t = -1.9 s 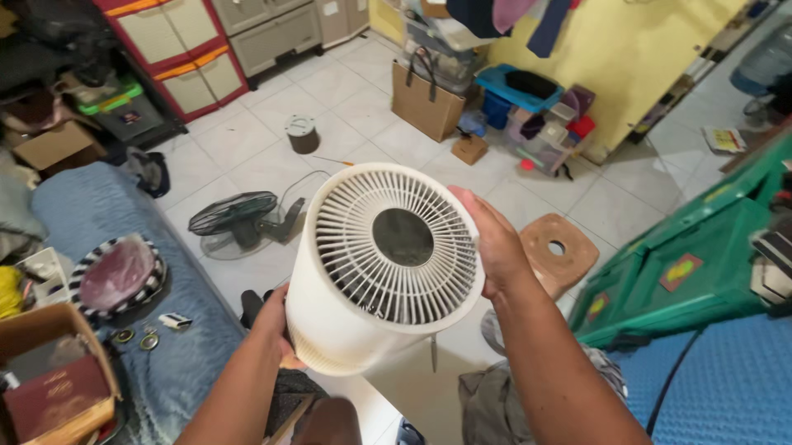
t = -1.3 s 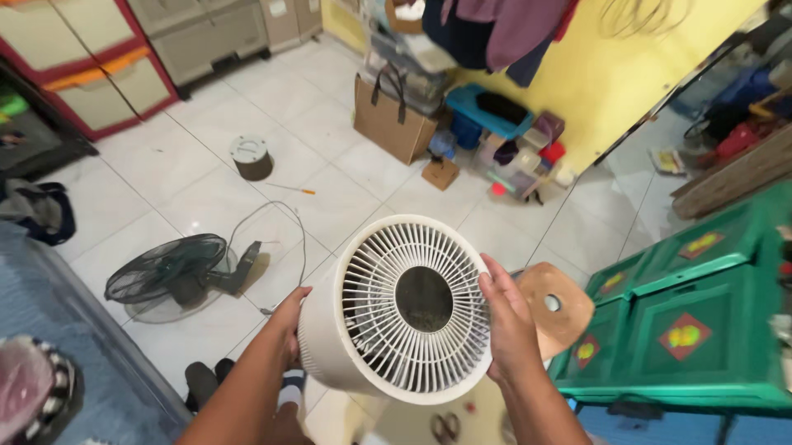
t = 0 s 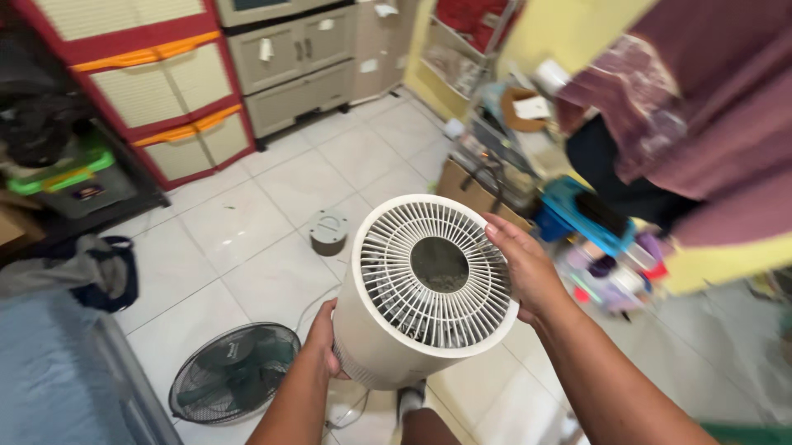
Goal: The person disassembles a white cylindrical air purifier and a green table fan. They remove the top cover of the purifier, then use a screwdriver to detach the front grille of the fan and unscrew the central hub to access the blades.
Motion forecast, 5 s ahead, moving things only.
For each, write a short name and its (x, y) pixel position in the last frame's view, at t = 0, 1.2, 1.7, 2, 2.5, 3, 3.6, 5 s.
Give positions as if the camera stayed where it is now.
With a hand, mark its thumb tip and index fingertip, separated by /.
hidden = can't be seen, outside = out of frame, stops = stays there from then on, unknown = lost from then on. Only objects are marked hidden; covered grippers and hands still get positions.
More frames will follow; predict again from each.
white cylindrical air purifier: (418, 294) (314, 115) (260, 116) (221, 143) (256, 191) (239, 266) (228, 287) (237, 267)
left hand: (338, 298)/(363, 319) (295, 160)/(317, 156) (265, 182)/(287, 180) (248, 202)/(258, 210) (254, 216)/(263, 230) (234, 224)/(230, 240) (245, 242)/(240, 245) (245, 237)/(235, 243)
right hand: (491, 227)/(477, 217) (304, 41)/(292, 52) (217, 43)/(208, 60) (168, 82)/(169, 101) (231, 160)/(239, 173) (234, 234)/(245, 252) (236, 273)/(247, 284) (226, 249)/(226, 254)

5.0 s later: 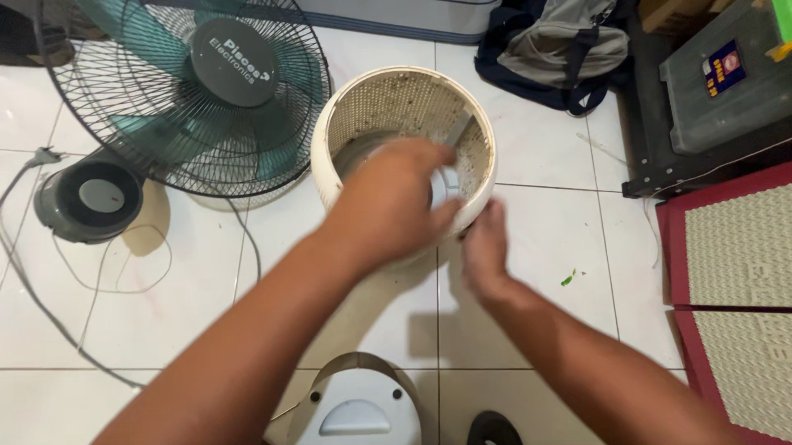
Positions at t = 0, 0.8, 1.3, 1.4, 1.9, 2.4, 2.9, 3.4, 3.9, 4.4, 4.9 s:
white cylindrical air purifier: (406, 161) (406, 172) (410, 179) (411, 180) (373, 122) (369, 223) (368, 218) (374, 217) (376, 212) (393, 198) (403, 208)
cylindrical filter with grey base cover: (359, 405) (344, 427) (365, 364) (372, 357) (447, 259) (464, 89) (445, 97) (424, 131) (412, 151) stops
left hand: (459, 198)/(454, 156) (392, 181)/(391, 167) (391, 188)/(388, 170) (390, 189)/(386, 167) (344, 93)/(356, 112) (316, 63)/(344, 92) (324, 73)/(342, 121) (319, 67)/(347, 91) (323, 70)/(345, 82) (387, 139)/(387, 93) (406, 152)/(412, 150)
right hand: (478, 190)/(469, 188) outside/(368, 442) (379, 387)/(384, 365) (396, 377)/(404, 357) (572, 202)/(566, 206) (527, 35)/(540, 27) (465, 75)/(499, 52) (423, 122)/(437, 107) (409, 149)/(420, 138) (436, 105)/(431, 70) (495, 83)/(442, 90)

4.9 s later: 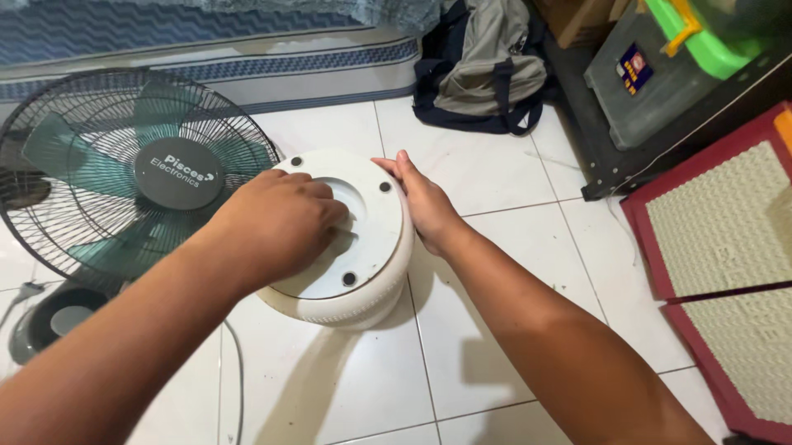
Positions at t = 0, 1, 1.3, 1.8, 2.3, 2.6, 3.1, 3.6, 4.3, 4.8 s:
white cylindrical air purifier: (346, 274) (361, 264) (362, 263) (360, 265) (352, 267) (342, 269) (340, 279) (337, 279) (341, 281) (347, 281)
cylindrical filter with grey base cover: (332, 225) (323, 225) (322, 226) (321, 226) (328, 229) (330, 230) (330, 230) (326, 239) (325, 239) (328, 245)
left hand: (325, 230)/(335, 224) (331, 229)/(295, 240) (317, 237)/(291, 238) (326, 217)/(302, 238) (333, 210)/(309, 223) (248, 212)/(248, 197) (261, 248)/(251, 230) (261, 220)/(272, 199) (266, 216)/(280, 187) (272, 213)/(290, 189)
right hand: (400, 145)/(361, 158) (394, 147)/(357, 158) (395, 147)/(356, 157) (389, 149)/(356, 155) (372, 165)/(361, 147) (366, 183)/(372, 150) (348, 185)/(346, 155) (316, 241)/(317, 210) (355, 264)/(320, 251) (356, 271)/(327, 259)

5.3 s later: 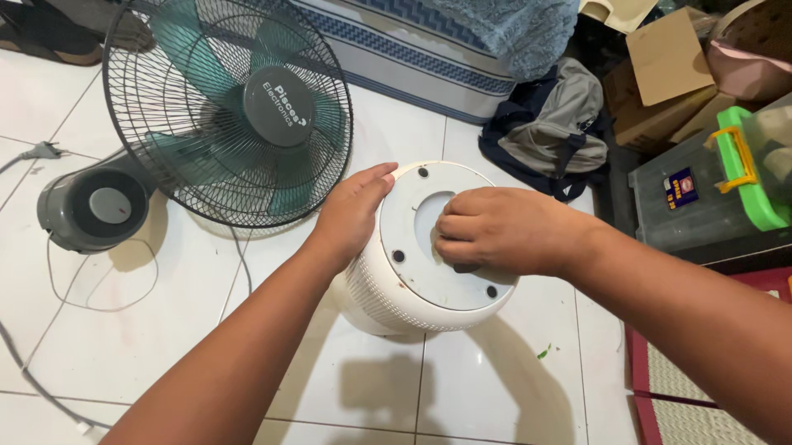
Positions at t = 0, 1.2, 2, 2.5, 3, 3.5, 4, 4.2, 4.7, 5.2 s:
left hand: (389, 180)/(401, 168) (390, 177)/(405, 166) (391, 179)/(402, 169) (390, 172)/(405, 175) (393, 174)/(406, 175) (392, 174)/(406, 174) (405, 181)/(416, 163) (405, 182)/(415, 164) (395, 174)/(414, 163) (388, 167)/(414, 169)
right hand: (467, 262)/(453, 249) (464, 265)/(439, 249) (466, 268)/(445, 259) (478, 255)/(450, 249) (480, 257)/(450, 253) (474, 265)/(448, 254) (461, 275)/(442, 259) (459, 281)/(441, 260) (456, 278)/(441, 257) (450, 282)/(444, 259)

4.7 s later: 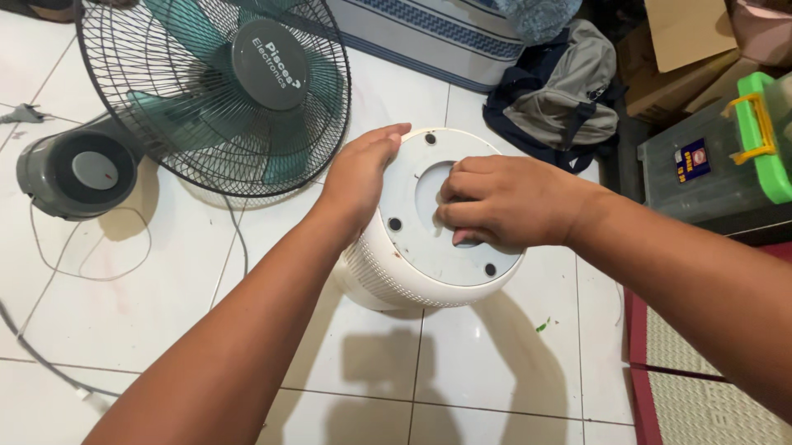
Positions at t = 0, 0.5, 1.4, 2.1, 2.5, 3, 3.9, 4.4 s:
cylindrical filter with grey base cover: (450, 206) (449, 214) (441, 210) (443, 219) (446, 214) (448, 211) (444, 211) (429, 212)
left hand: (394, 137)/(414, 127) (386, 129)/(414, 133) (373, 150)/(392, 135) (378, 159)/(394, 142) (373, 168)/(386, 146) (376, 170)/(385, 145) (412, 190)/(385, 156) (402, 189)/(384, 152)
right hand: (456, 247)/(441, 225) (451, 251)/(444, 227) (420, 220)/(439, 210) (418, 210)/(439, 207) (427, 209)/(448, 199) (421, 188)/(441, 195) (506, 154)/(505, 140) (531, 172)/(484, 168)

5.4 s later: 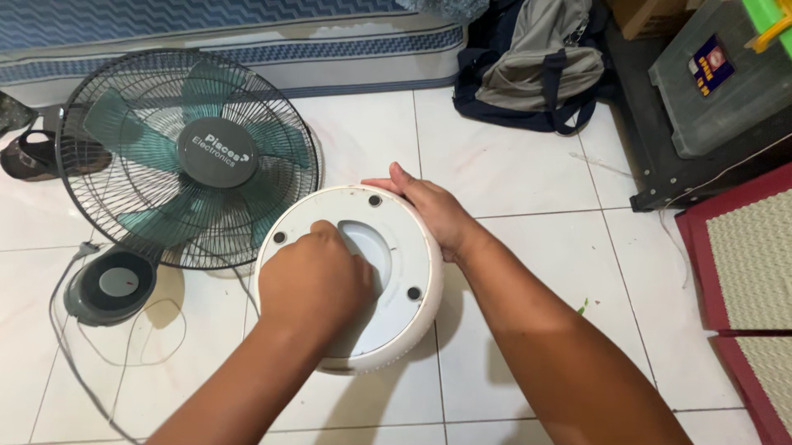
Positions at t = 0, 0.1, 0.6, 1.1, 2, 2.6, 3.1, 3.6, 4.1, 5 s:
white cylindrical air purifier: (353, 287) (352, 285) (352, 284) (347, 282) (352, 282) (354, 288) (359, 288) (376, 286) (371, 222) (419, 250)
cylindrical filter with grey base cover: (346, 272) (346, 270) (346, 269) (341, 266) (342, 265) (345, 262) (354, 252) (381, 270) hidden hidden
left hand: (356, 264)/(327, 260) (355, 262)/(325, 257) (354, 270)/(318, 248) (351, 268)/(314, 245) (356, 268)/(318, 244) (358, 271)/(326, 243) (263, 225)/(262, 232) (286, 265)/(339, 281) (261, 256)/(251, 171) (402, 349)/(301, 240)
right hand: (390, 160)/(352, 186) (391, 160)/(355, 186) (388, 169)/(358, 185) (364, 147)/(327, 180) (393, 195)/(372, 189) (390, 209)/(371, 180) (421, 198)/(406, 226) (414, 238)/(388, 269) (475, 172)/(428, 151) (528, 167)/(465, 155)

